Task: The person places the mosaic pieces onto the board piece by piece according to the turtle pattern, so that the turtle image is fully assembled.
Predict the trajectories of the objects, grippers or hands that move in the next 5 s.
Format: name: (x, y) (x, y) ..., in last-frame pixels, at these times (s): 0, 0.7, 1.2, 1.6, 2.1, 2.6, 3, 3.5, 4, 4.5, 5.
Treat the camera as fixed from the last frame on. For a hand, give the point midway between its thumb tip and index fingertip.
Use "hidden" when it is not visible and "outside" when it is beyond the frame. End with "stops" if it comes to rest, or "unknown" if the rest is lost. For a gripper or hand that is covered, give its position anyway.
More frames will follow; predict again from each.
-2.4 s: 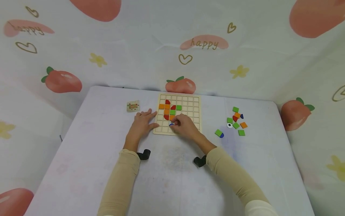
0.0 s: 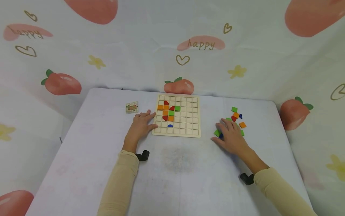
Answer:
green square tile: (217, 133) (214, 131) (202, 123) (188, 120) (178, 113) stops
right hand: (214, 132) (214, 132) (201, 124) (186, 120) (176, 115) (174, 115) (175, 114) (181, 115) (196, 119) (213, 126) (221, 135)

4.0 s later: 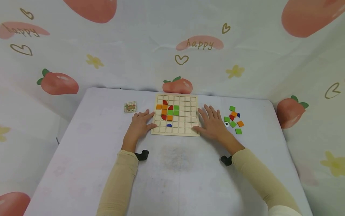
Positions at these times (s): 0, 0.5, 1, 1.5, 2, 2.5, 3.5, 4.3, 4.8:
blue semicircle tile: (220, 133) (220, 133) (220, 133) (219, 130) (219, 128) (209, 121) (182, 125) stops
right hand: (195, 118) (212, 125) (220, 134) (218, 132) (218, 129) (208, 122) (180, 126) (181, 128) (188, 121)

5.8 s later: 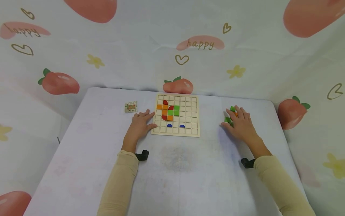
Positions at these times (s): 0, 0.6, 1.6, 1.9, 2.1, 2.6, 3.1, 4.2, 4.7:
green square tile: (227, 120) (227, 120) (215, 114) (205, 111) (199, 111) (181, 114) (176, 118) stops
right hand: (224, 117) (228, 120) (216, 113) (205, 111) (197, 112) (179, 116) (174, 119) (176, 118) (179, 117)

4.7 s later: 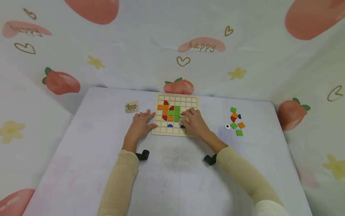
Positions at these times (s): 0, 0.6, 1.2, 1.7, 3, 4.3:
round white eye tile: (227, 127) (227, 127) (227, 127) (227, 127) (213, 118) (172, 104)
right hand: (179, 118) (192, 119) (212, 122) (224, 126) (212, 119) (170, 105)

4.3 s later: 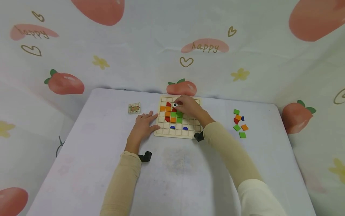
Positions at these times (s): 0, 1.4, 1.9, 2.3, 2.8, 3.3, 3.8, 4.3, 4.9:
round white eye tile: (175, 105) (163, 103) stops
right hand: (173, 106) (161, 103) (166, 104) (163, 107) (171, 106) (183, 110) (199, 112) (219, 110) (235, 110)

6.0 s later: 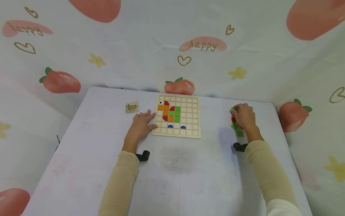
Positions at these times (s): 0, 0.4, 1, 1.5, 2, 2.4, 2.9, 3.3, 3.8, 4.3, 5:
green square tile: (233, 109) (222, 107) (195, 109) (184, 108) stops
right hand: (232, 109) (221, 107) (193, 110) (181, 109) (181, 109) (181, 109) (185, 109) unknown

